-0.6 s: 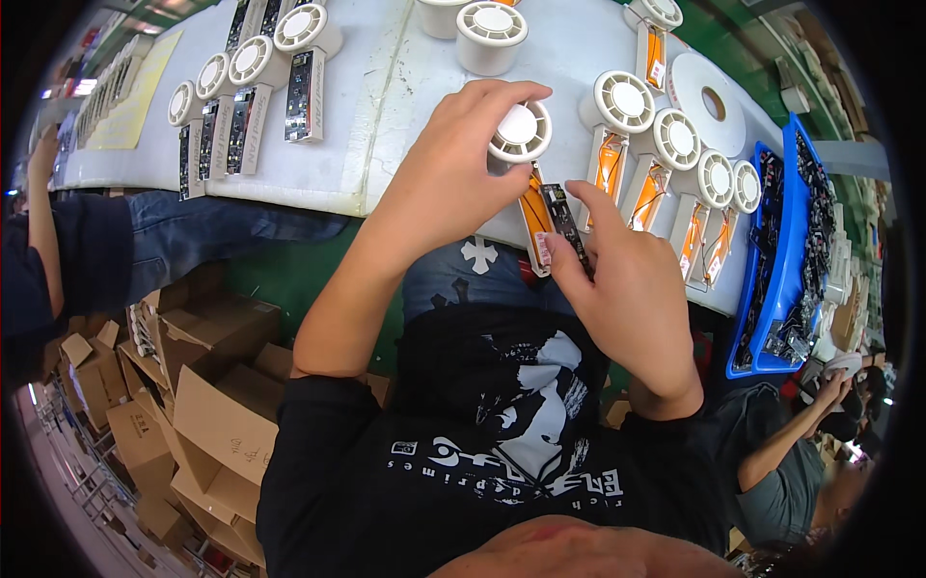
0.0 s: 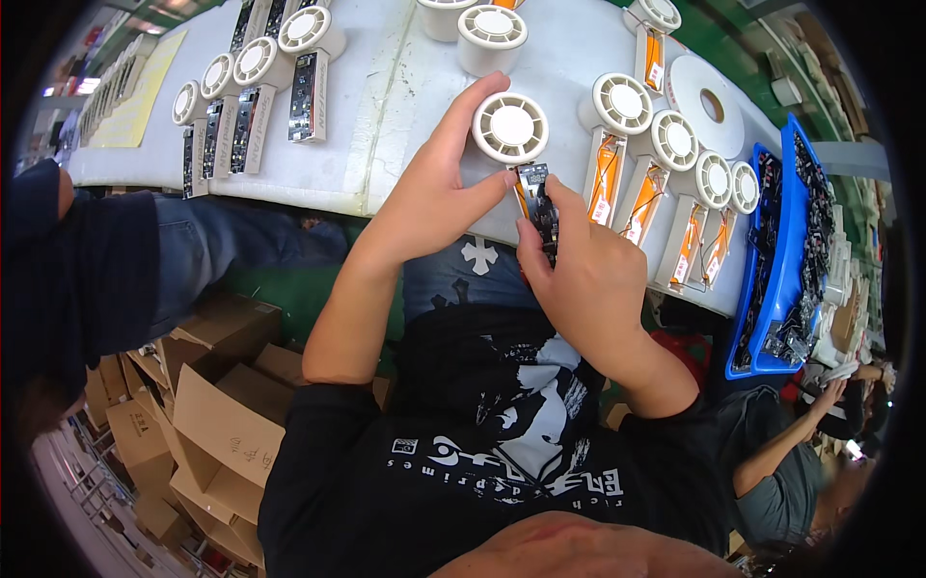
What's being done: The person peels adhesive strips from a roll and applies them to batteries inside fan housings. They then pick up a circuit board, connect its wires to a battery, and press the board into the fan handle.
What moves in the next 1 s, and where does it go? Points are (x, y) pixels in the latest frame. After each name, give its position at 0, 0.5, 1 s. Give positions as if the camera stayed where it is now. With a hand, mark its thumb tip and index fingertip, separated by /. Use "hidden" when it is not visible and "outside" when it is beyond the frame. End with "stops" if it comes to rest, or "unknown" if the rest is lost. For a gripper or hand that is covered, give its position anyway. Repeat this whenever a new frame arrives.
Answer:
white handheld fan housing: (514, 147) (513, 146) (510, 122)
black circuit board: (541, 211) (529, 216) (494, 202)
right hand: (527, 224)/(549, 185) (535, 265)/(546, 197) (499, 260)/(511, 178)

